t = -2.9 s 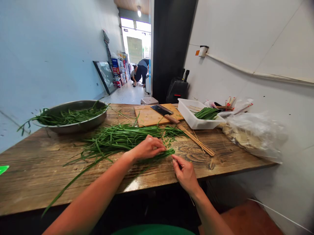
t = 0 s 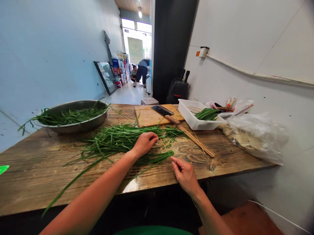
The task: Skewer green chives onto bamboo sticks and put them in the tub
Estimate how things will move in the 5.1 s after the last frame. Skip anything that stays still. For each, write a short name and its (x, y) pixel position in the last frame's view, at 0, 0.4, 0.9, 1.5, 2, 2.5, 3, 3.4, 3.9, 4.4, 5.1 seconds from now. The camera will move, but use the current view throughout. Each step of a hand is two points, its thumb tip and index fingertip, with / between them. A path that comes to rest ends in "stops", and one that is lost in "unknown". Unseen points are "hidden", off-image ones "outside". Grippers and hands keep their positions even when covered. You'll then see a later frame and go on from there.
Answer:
bamboo skewer: (182, 178) (182, 178) (183, 178) (183, 178) hidden hidden (172, 163) (172, 162) (172, 164) (173, 165) (181, 178)
left hand: (157, 139)/(158, 141) (158, 139)/(159, 141) (163, 146)/(164, 148) (152, 144)/(150, 144) (149, 150)/(149, 151) (152, 149)/(153, 146) (149, 146)/(151, 147) (149, 146)/(150, 147) (150, 142)/(150, 142) (149, 139)/(150, 140) (149, 136)/(151, 135)

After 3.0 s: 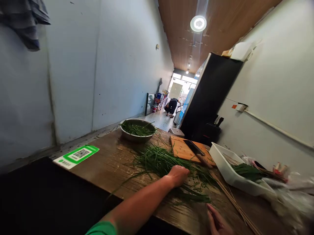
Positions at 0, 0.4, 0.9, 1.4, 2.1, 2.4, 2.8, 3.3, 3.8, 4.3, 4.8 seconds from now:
bamboo skewer: (209, 208) (211, 207) (212, 208) (212, 210) (223, 232) stops
small bunch of green chives: (193, 197) (196, 195) (197, 193) (197, 194) (196, 189) (199, 189) (200, 191) (198, 189) (197, 191) (197, 190) (197, 188)
left hand: (186, 176)/(186, 177) (187, 175)/(186, 178) (189, 172)/(187, 172) (189, 168)/(188, 170) (189, 166)/(190, 165) (192, 170)/(191, 170) (196, 174)/(193, 175) (197, 175)/(195, 178) (199, 176)/(194, 179) (197, 168)/(194, 172) (195, 169)/(194, 168)
right hand: (207, 214)/(204, 207) (209, 211)/(205, 203) (211, 210)/(206, 204) (211, 211)/(207, 203) (214, 209)/(209, 199) (216, 209)/(210, 198) (216, 208)/(210, 197) stops

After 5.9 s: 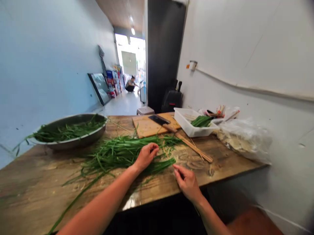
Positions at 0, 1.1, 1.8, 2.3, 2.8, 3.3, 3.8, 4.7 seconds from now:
small bunch of green chives: (159, 167) (159, 164) (158, 165) (160, 165) (165, 164) (165, 167) (164, 166) (162, 166)
left hand: (158, 148)/(159, 149) (159, 146)/(160, 148) (159, 149)/(162, 149) (161, 153)/(163, 154) (162, 155)/(160, 156) (162, 150)/(163, 149) (162, 149)/(163, 148) (156, 150)/(156, 151)
right hand: (176, 171)/(171, 165) (175, 169)/(171, 164) (174, 168)/(169, 164) (175, 168)/(171, 164) (180, 170)/(177, 167) stops

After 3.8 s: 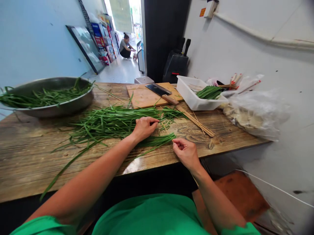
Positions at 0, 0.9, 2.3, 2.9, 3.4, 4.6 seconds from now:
left hand: (157, 123)/(159, 122) (150, 124)/(151, 125) (145, 125)/(146, 125) (157, 123)/(158, 123) (156, 124)/(158, 123) (162, 133)/(165, 134)

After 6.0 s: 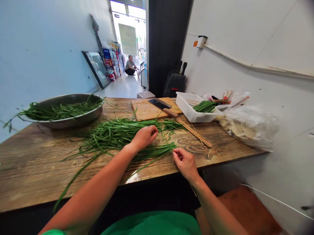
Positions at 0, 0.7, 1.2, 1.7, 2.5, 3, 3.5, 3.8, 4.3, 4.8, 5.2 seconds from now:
left hand: (157, 133)/(157, 134) (159, 134)/(160, 134) (161, 134)/(161, 135) (160, 133)/(161, 134) (160, 133)/(161, 134) (162, 137)/(163, 137) (150, 130)/(152, 130) (153, 132)/(153, 133) (160, 132)/(161, 132) stops

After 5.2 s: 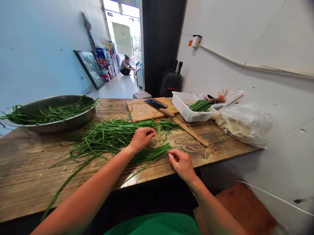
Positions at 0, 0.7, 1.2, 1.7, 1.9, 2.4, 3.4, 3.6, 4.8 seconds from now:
left hand: (156, 133)/(157, 134) (155, 133)/(156, 134) (148, 132)/(148, 133) (156, 132)/(156, 131) (153, 133)/(156, 131) (156, 132)/(156, 134) (156, 133)/(156, 136) (157, 133)/(157, 137) (161, 140)/(162, 143)

